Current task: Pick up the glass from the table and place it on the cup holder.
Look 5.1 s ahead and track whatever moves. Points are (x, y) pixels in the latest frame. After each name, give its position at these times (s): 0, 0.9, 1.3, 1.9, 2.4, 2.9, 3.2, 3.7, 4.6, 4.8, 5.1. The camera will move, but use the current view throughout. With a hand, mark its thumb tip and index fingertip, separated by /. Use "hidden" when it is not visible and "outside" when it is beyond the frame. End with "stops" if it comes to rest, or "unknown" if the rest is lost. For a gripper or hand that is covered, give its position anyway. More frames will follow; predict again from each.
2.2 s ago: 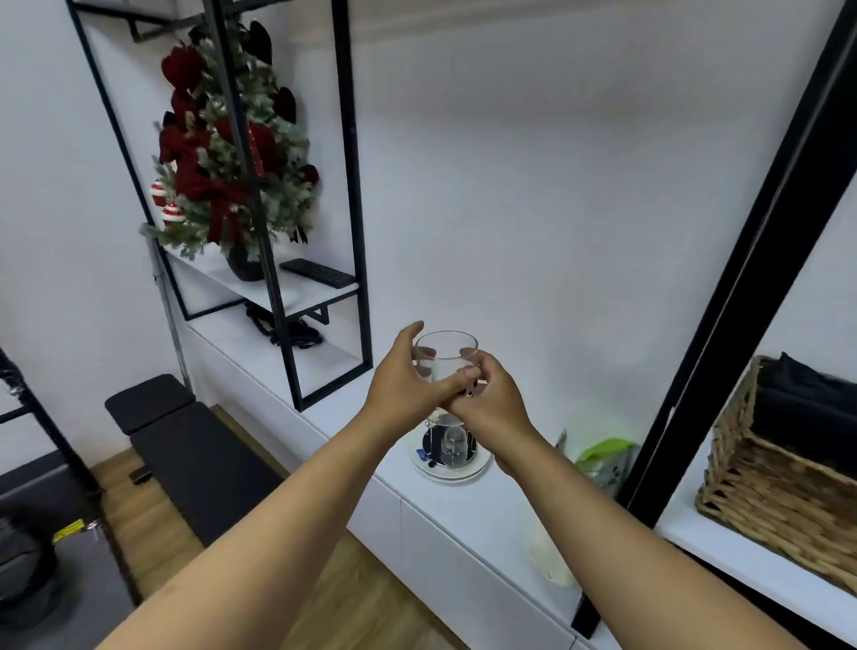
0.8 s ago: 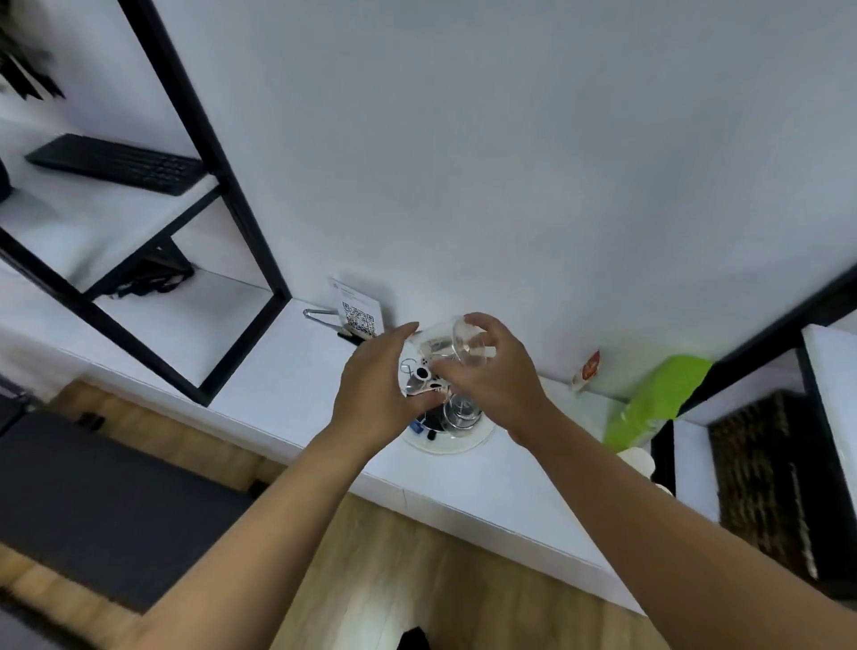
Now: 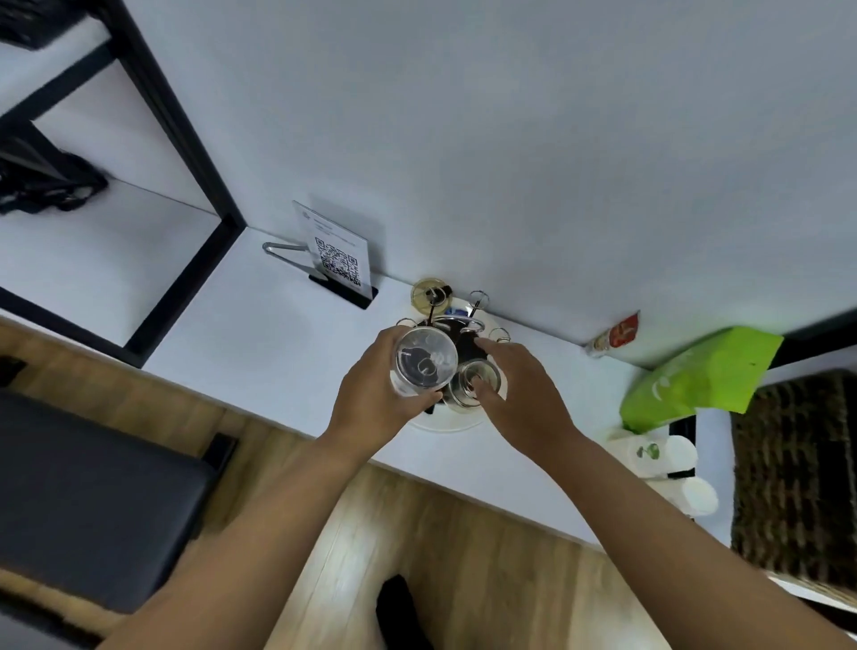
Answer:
clear drinking glass with cartoon print: (423, 362) (429, 372) (428, 377) (426, 383) (425, 383) (424, 383) (424, 383) (424, 383) hidden hidden hidden
left hand: (442, 399)/(416, 335) (442, 406)/(427, 349) (440, 409)/(427, 353) (440, 414)/(425, 361) (439, 425)/(407, 352) (429, 438)/(388, 360) (437, 477)/(392, 396) unknown
right hand: (478, 383)/(480, 341) (463, 404)/(467, 355) (466, 399)/(466, 355) (466, 401)/(467, 354) (465, 408)/(470, 353) (485, 418)/(489, 367) (524, 448)/(522, 372) outside unknown

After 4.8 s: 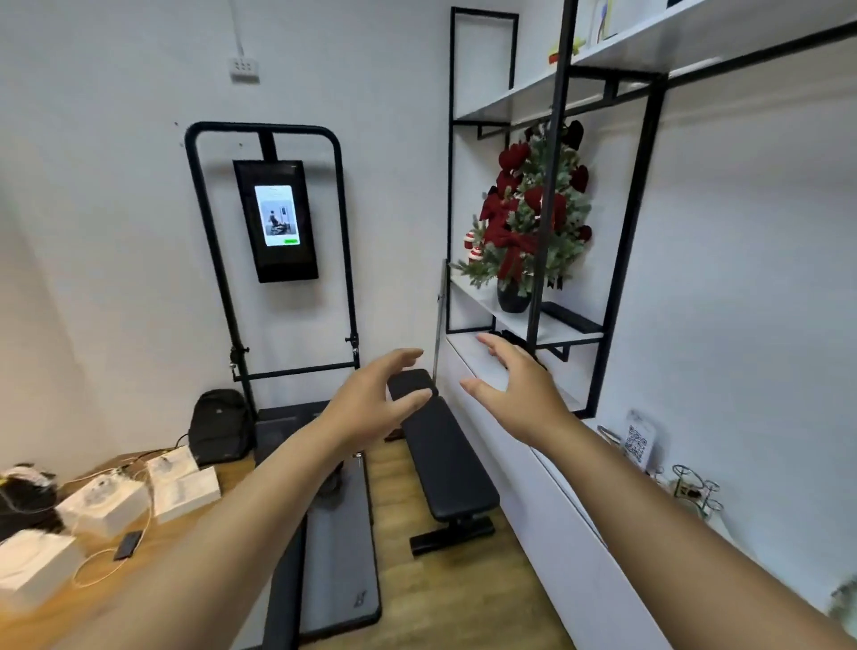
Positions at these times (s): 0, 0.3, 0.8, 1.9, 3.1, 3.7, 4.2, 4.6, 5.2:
left hand: (429, 391)/(420, 348) (310, 432)/(295, 373) outside unknown
right hand: (465, 375)/(478, 332) (360, 417)/(374, 356) outside unknown

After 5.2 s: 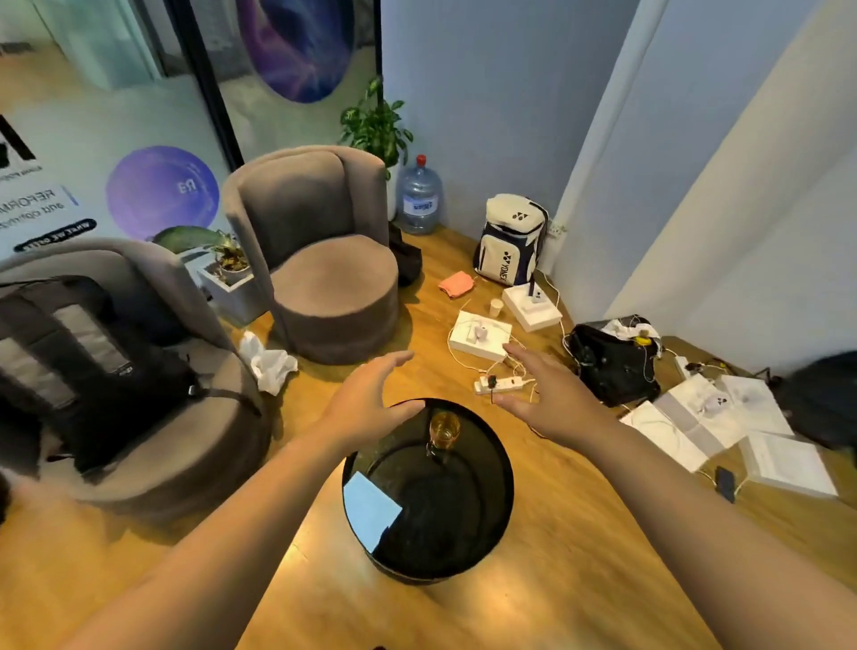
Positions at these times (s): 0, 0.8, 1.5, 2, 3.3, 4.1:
amber drinking glass: (443, 432) (443, 432) (446, 430) (437, 434) (306, 624) hidden
left hand: (425, 400)/(413, 349) (459, 438)/(437, 389) (464, 440)/(441, 401) (458, 440)/(431, 403) outside unknown
right hand: (492, 395)/(504, 340) (492, 443)/(499, 414) (482, 459)/(489, 433) (469, 459)/(475, 432) outside/(286, 621) unknown

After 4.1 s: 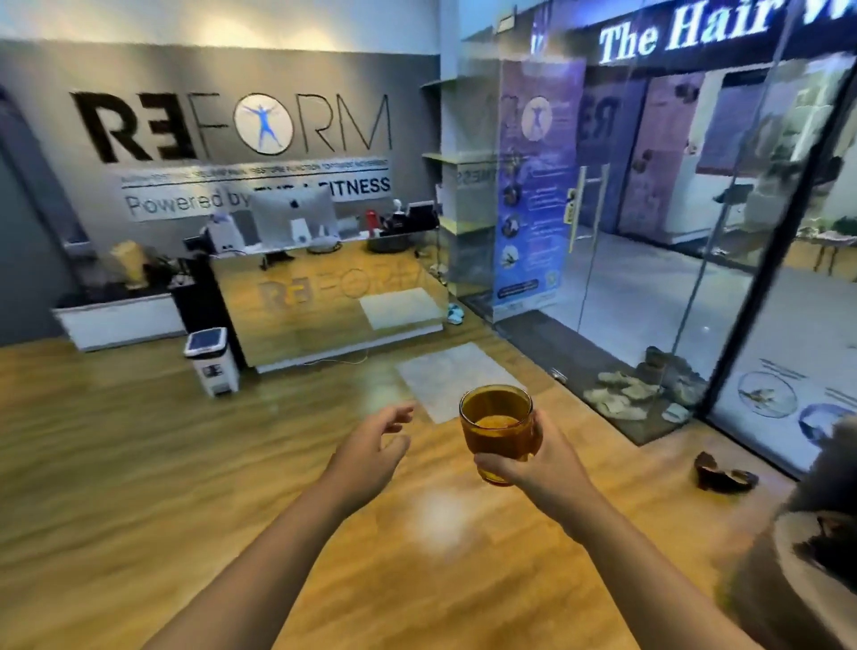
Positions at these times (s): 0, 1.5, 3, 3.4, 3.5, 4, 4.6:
amber drinking glass: (497, 432) outside hidden hidden hidden hidden hidden
left hand: (398, 435)/(408, 405) outside unknown
right hand: (466, 462)/(495, 411) outside unknown

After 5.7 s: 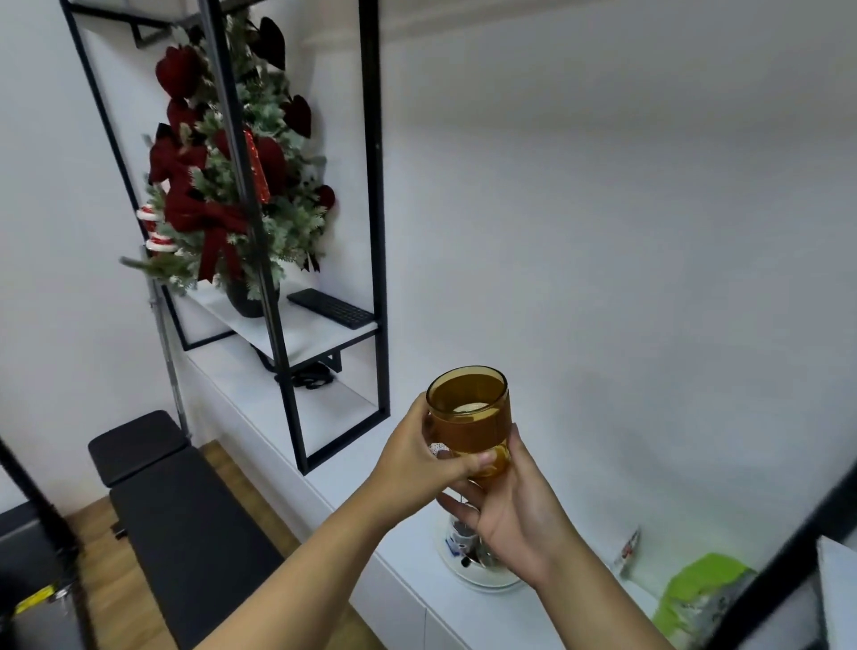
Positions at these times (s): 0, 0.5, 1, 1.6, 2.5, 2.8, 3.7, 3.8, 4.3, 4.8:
amber drinking glass: (470, 421) (430, 388) (467, 416) (464, 423) (456, 457) (457, 471) (454, 497) stops
left hand: (495, 461)/(465, 402) (419, 392)/(423, 359) (450, 430)/(461, 372) (466, 446)/(468, 410) (457, 479)/(464, 447) (458, 494)/(466, 459) (454, 519)/(463, 485) stops
right hand: (505, 426)/(466, 428) (450, 393)/(435, 392) (473, 411)/(503, 412) (456, 440)/(488, 415) (453, 534)/(482, 502) (455, 537)/(479, 508) (460, 535)/(485, 505) (458, 534)/(484, 503) (463, 543)/(487, 515) (456, 536)/(485, 516)

